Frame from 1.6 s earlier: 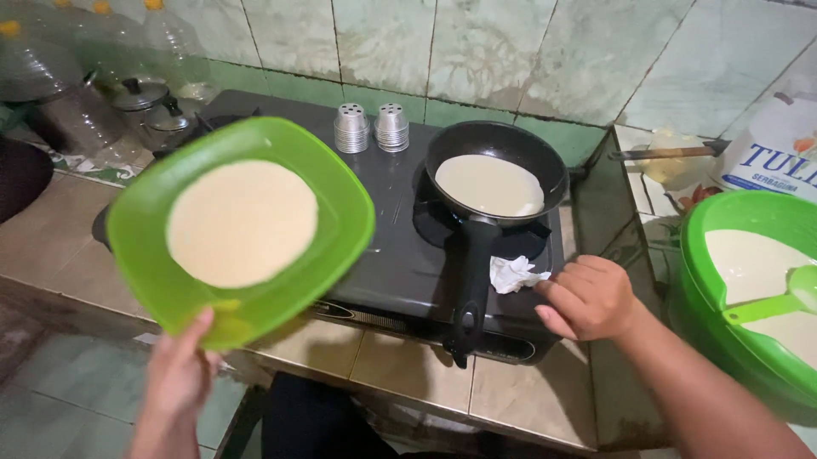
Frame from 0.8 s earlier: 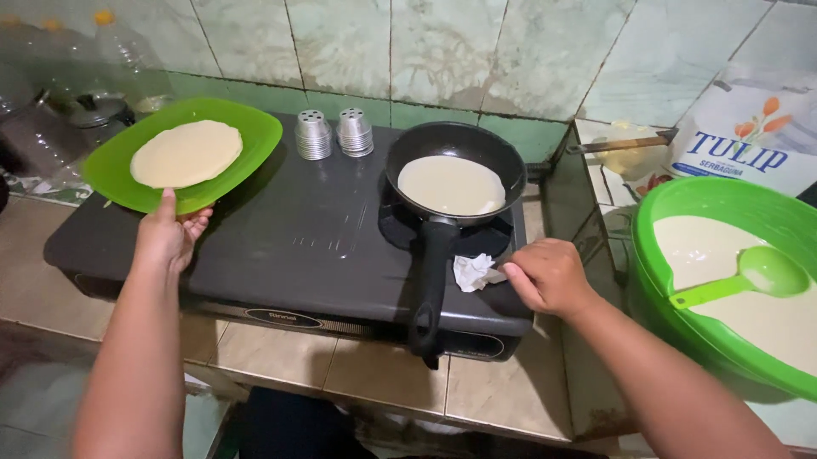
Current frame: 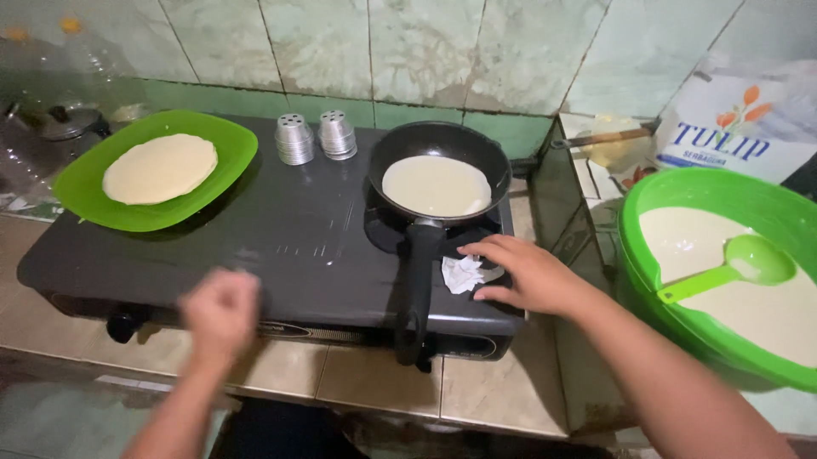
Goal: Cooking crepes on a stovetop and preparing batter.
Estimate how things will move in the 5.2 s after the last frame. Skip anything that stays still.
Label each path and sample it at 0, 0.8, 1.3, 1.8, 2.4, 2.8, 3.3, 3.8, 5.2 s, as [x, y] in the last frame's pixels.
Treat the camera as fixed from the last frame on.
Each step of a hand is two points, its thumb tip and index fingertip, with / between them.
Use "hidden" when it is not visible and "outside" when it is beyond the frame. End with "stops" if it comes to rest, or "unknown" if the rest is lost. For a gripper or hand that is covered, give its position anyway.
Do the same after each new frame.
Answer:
white tissue: [466, 273] [480, 294] [483, 314] [485, 318] [487, 288] [482, 297] [485, 307] [500, 306] [476, 320]
left hand: [248, 281]/[249, 289] [466, 301]/[462, 298] [482, 320]/[475, 312] [473, 309]/[471, 302] [468, 301]/[472, 290] [448, 306]/[446, 301] [457, 301]/[455, 289] [503, 339]/[476, 301] [463, 325]/[472, 289]
right hand: [478, 298]/[464, 250] [490, 289]/[479, 276] [497, 317]/[491, 310] [508, 326]/[487, 294] [506, 276]/[492, 274] [514, 280]/[501, 273] [496, 322]/[490, 316] [494, 326]/[481, 304] [482, 327]/[464, 286]

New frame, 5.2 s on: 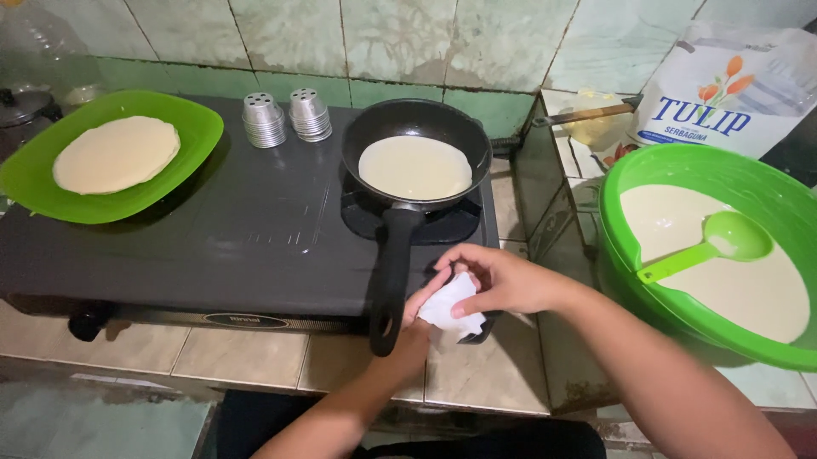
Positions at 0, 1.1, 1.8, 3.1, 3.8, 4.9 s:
white tissue: [451, 306] [362, 317] [285, 242] [281, 189] [300, 231] [29, 242]
left hand: [439, 310]/[448, 274] [365, 333]/[367, 306] [308, 275]/[287, 241] [299, 230]/[287, 188] [302, 284]/[305, 234] [66, 269]/[34, 240]
right hand: [457, 314]/[439, 272] [468, 299]/[447, 297] [481, 285]/[454, 281] [487, 282]/[474, 288] [491, 270]/[482, 278] [471, 272]/[457, 268]

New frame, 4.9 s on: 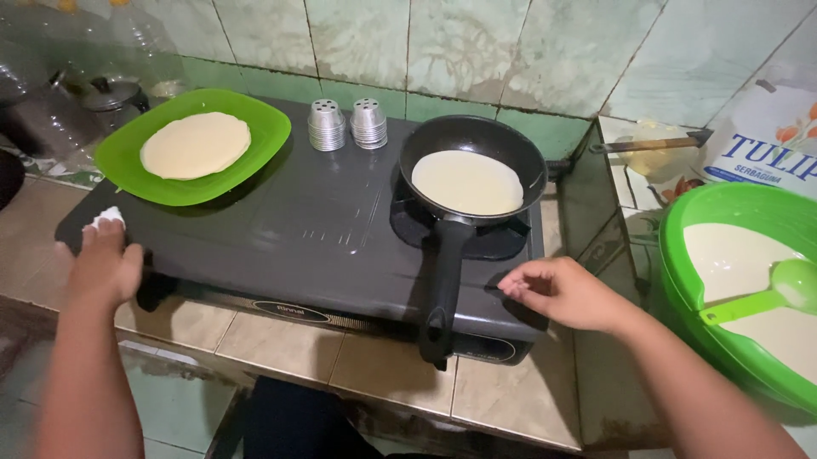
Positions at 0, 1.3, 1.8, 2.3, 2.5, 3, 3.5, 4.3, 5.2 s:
white tissue: [107, 219] [505, 289] [492, 305] [468, 306] [521, 298] [539, 258] [408, 295] [346, 233] [346, 233]
left hand: [135, 247]/[111, 217] [509, 348]/[515, 296] [476, 346]/[497, 314] [455, 346]/[470, 312] [518, 341]/[525, 303] [560, 297]/[555, 272] [428, 329]/[429, 306] [369, 76]/[368, 84] [371, 100]/[386, 84]
right hand: [516, 295]/[502, 290] [548, 256]/[560, 285] [558, 259]/[558, 272] [561, 267]/[563, 263] [563, 265]/[565, 262] [569, 258]/[571, 260] [572, 247]/[565, 231] [577, 212]/[591, 191] [575, 225]/[576, 215]

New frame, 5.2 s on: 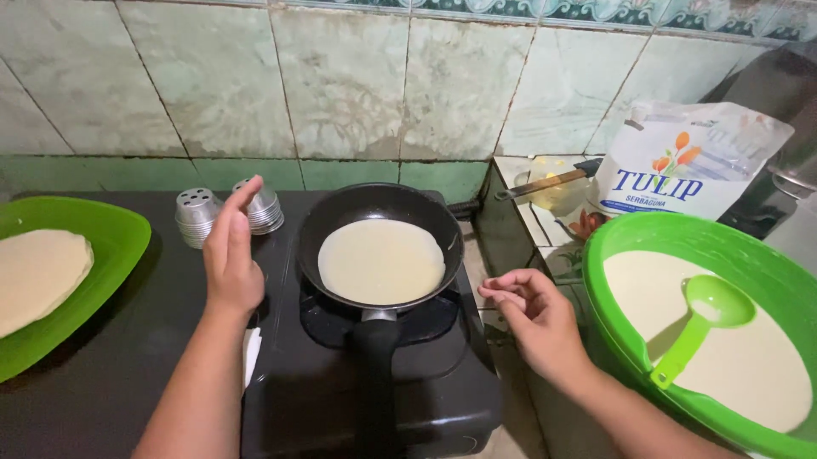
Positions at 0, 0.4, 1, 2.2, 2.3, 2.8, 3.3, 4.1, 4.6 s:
green plastic ladle: [700, 324] [700, 324] [700, 324] [700, 324] [700, 324] [700, 324] [703, 324] [705, 278] [685, 333]
left hand: [235, 214]/[256, 185] [234, 220]/[244, 179] [240, 217]/[257, 204] [249, 220]/[254, 214] [249, 219]/[250, 207] [220, 209]/[239, 195] [217, 218]/[250, 207] [214, 221]/[251, 209] [211, 222]/[250, 209]
right hand: [500, 296]/[499, 284] [495, 301]/[491, 284] [504, 309]/[493, 292] [508, 312]/[499, 300] [508, 325]/[497, 308] [599, 364]/[648, 296] [694, 384]/[706, 356] [816, 287]/[785, 280] outside

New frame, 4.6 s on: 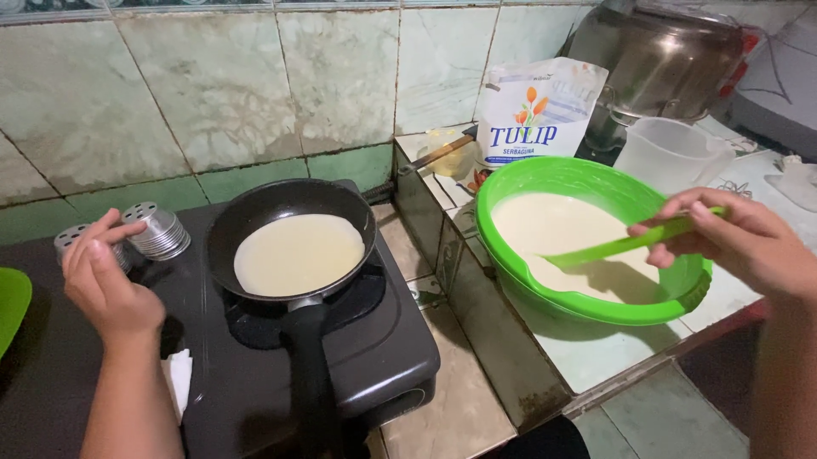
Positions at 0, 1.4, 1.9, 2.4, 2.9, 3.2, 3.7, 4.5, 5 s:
green plastic ladle: [577, 258] [576, 209] [648, 249] [576, 248] [632, 190] [676, 155] [628, 229] [554, 233] [623, 272]
right hand: [696, 208]/[662, 218] [632, 203]/[634, 197] [707, 163]/[730, 157] [675, 205]/[657, 209] [791, 181]/[755, 179] [786, 201]/[770, 193] [661, 222]/[660, 202] [625, 224]/[592, 224] [740, 195]/[716, 230]

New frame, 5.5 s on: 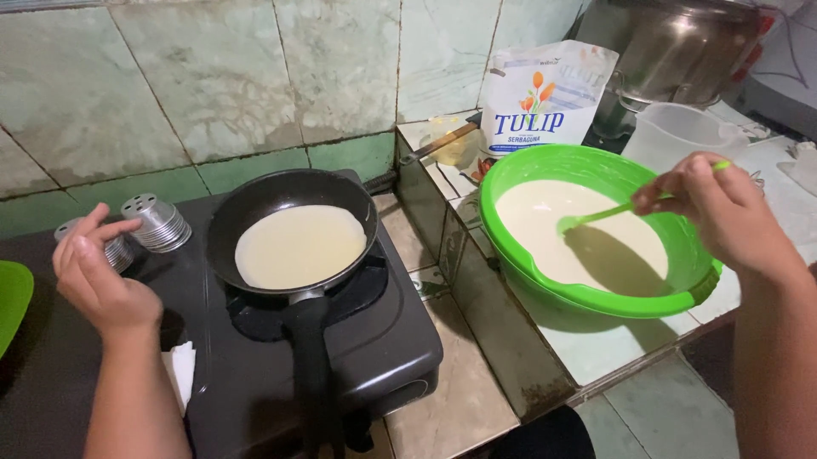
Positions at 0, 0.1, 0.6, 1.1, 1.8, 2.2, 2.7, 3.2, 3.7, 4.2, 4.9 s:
green plastic ladle: [588, 218] [574, 210] [602, 207] [611, 247] [564, 216] [627, 224] [582, 199] [583, 251] [614, 251] [556, 207] [650, 228]
right hand: [693, 160]/[669, 187] [673, 157]/[648, 183] [623, 175]/[617, 191] [641, 154]/[626, 200] [637, 178]/[617, 192] [698, 156]/[677, 188] [640, 163]/[621, 179] [686, 175]/[668, 225] [704, 170]/[692, 221] [624, 166]/[613, 209] [673, 133]/[662, 191]

